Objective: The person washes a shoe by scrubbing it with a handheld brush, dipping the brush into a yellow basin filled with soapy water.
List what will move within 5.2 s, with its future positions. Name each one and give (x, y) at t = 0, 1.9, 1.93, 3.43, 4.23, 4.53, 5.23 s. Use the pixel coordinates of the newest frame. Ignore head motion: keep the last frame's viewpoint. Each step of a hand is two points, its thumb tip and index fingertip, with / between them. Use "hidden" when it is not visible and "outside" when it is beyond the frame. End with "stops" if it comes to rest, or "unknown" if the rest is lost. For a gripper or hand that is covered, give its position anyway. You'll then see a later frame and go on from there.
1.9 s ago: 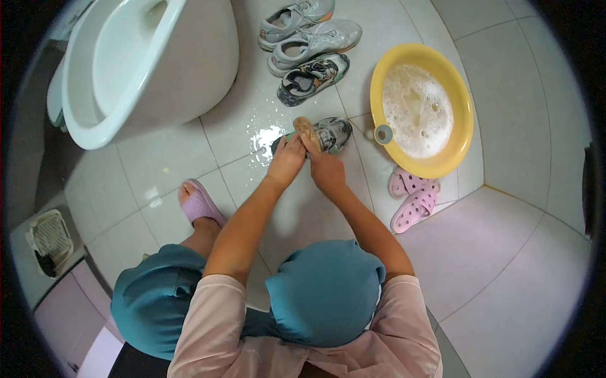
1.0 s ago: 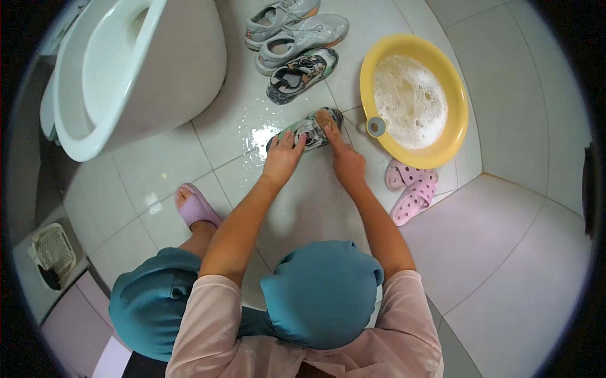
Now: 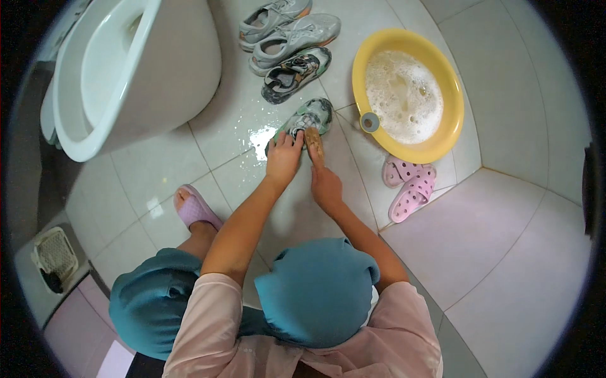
gray, black and green sneaker: (302, 126) (304, 130) (301, 129) (296, 130) (289, 137) stops
wooden scrub brush: (314, 148) (328, 123) (324, 131) (318, 130) (326, 136) (326, 114) (322, 111)
left hand: (295, 148)/(299, 131) (299, 150)/(308, 136) (299, 150)/(306, 136) (290, 160)/(295, 145) (292, 152)/(304, 130) (293, 150)/(305, 131) (295, 152)/(310, 135)
right hand: (315, 170)/(313, 144) (335, 138)/(326, 112) (335, 146)/(325, 120) (323, 151)/(321, 129) (329, 147)/(337, 126) (328, 133)/(331, 110) (330, 135)/(325, 112)

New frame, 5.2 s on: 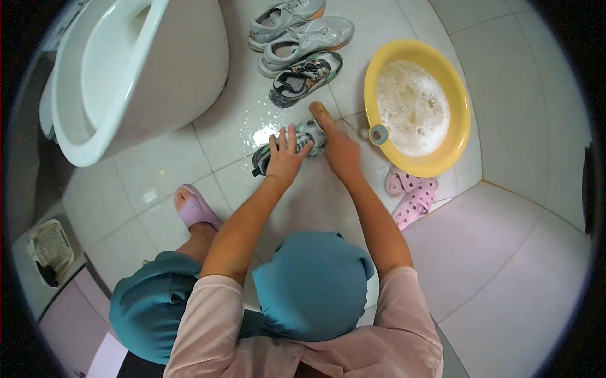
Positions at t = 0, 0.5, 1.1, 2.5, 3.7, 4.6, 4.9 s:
wooden scrub brush: (323, 118) (319, 115) (314, 132) (308, 137) (308, 131) (303, 154) (320, 129)
left hand: (293, 158)/(309, 141) (296, 157)/(310, 142) (298, 159)/(300, 132) (284, 147)/(279, 128) (287, 148)/(281, 128) (288, 165)/(275, 134) (289, 166)/(278, 133)
right hand: (330, 143)/(327, 119) (330, 142)/(322, 115) (326, 153)/(317, 131) (315, 166)/(306, 138) (311, 152)/(308, 128) (306, 170)/(309, 145) (315, 154)/(321, 130)

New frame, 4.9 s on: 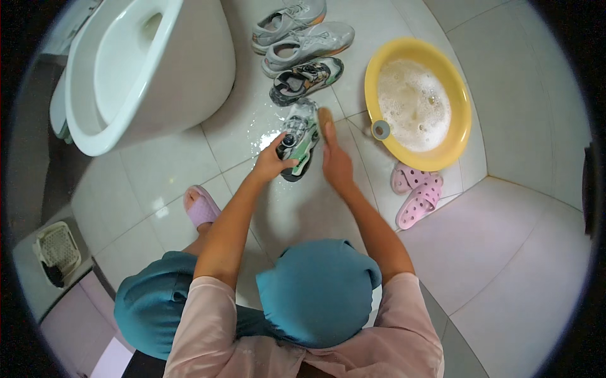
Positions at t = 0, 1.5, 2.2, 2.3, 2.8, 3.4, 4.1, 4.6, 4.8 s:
gray, black and green sneaker: (299, 139) (298, 140) (298, 139) (298, 137) (303, 137) (283, 142) (281, 141) (287, 140) (282, 139)
wooden scrub brush: (328, 128) (318, 141) (306, 176) (310, 155) (329, 131) (315, 149) (313, 171) (320, 166) (301, 130)
left hand: (298, 165)/(287, 133) (298, 164)/(285, 136) (295, 165)/(283, 137) (297, 165)/(285, 137) (304, 160)/(288, 133) (302, 154)/(274, 150) (296, 157)/(274, 150) (301, 157)/(279, 148) (300, 155)/(278, 146)
right hand: (324, 153)/(329, 128) (314, 164)/(321, 139) (306, 187)/(309, 164) (312, 173)/(318, 150) (319, 153)/(329, 130) (317, 170)/(317, 149) (315, 187)/(317, 164) (320, 182)/(321, 160) (310, 154)/(308, 133)

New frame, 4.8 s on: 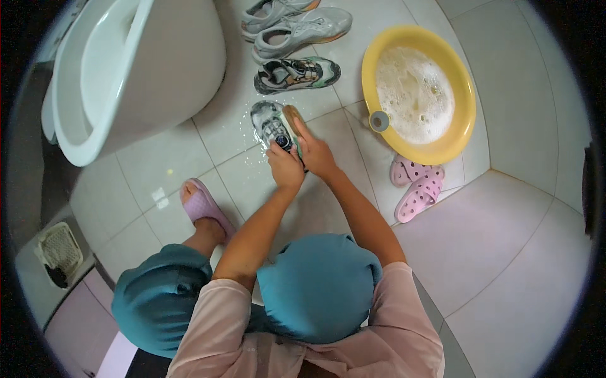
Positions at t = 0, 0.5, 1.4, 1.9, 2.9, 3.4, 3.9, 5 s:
gray, black and green sneaker: (276, 132) (277, 134) (275, 149) (266, 154) stops
wooden scrub brush: (295, 123) (307, 145) (325, 138) (305, 147) (302, 149) (301, 144) (304, 127) (301, 149)
left hand: (295, 148)/(272, 140) (293, 146)/(270, 142) (299, 157)/(282, 133) (297, 132)/(284, 125) (288, 141)/(282, 126) stops
right hand: (304, 147)/(302, 125) (310, 167)/(310, 145) (322, 158)/(328, 138) (305, 169)/(305, 146) (300, 162)/(305, 138) (303, 161)/(306, 137) (305, 149)/(307, 125) (302, 163)/(305, 139)

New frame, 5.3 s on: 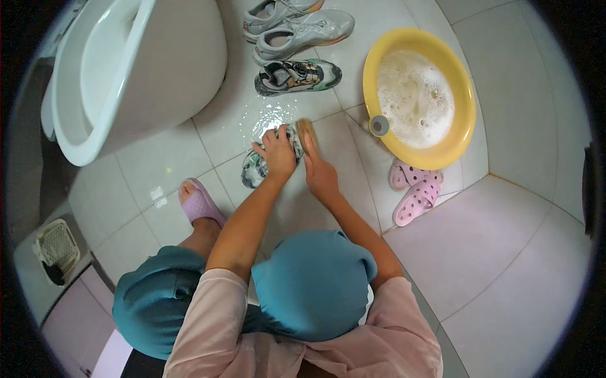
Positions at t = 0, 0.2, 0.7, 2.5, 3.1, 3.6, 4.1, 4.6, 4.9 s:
gray, black and green sneaker: (269, 157) (278, 152) (295, 154) (291, 154) (292, 152) (293, 154) (290, 155) (289, 156) (294, 153)
wooden scrub brush: (308, 139) (311, 142) (316, 142) (301, 148) (295, 117) (296, 125) (303, 140) (302, 152) (302, 125)
left hand: (288, 140)/(283, 125) (291, 138)/(281, 127) (308, 137)/(279, 119) (292, 146)/(292, 119) (291, 143)/(281, 121) (294, 155)/(282, 124) (291, 163)/(280, 127) (286, 161)/(280, 128) (293, 162)/(285, 126)
right hand: (303, 158)/(307, 134) (308, 161)/(311, 137) (311, 162)/(319, 139) (300, 168)/(302, 144) (298, 145)/(303, 121) (299, 146)/(303, 122) (303, 158)/(306, 133) (303, 165)/(302, 142) (304, 145)/(306, 122)

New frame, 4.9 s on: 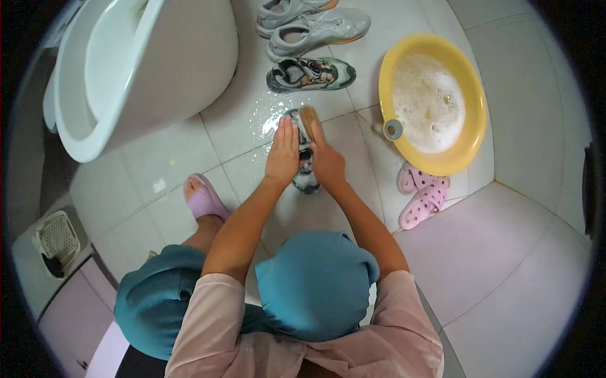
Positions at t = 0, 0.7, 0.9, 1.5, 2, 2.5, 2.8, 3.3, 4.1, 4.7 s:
gray, black and green sneaker: (303, 152) (305, 152) (302, 151) (299, 135) (302, 131) (301, 131) (302, 130) (300, 131) (301, 133) (302, 137)
wooden scrub brush: (312, 125) (322, 133) (319, 145) (328, 135) (300, 135) (313, 129) (309, 130) (313, 131) (306, 122) (321, 125)
left hand: (301, 161)/(294, 125) (303, 160)/(293, 123) (305, 159)/(290, 122) (277, 141)/(262, 148) (295, 151)/(283, 127) (296, 151)/(283, 131) (298, 150)/(284, 132) (296, 149)/(284, 129) (288, 154)/(294, 136) (285, 138)/(286, 124)
right hand: (313, 145)/(317, 121) (321, 153)/(326, 130) (320, 158)/(327, 135) (326, 159)/(333, 134) (308, 157)/(306, 132) (320, 152)/(314, 126) (318, 155)/(312, 127) (325, 152)/(317, 128) (319, 144)/(305, 121) (321, 150)/(327, 125)

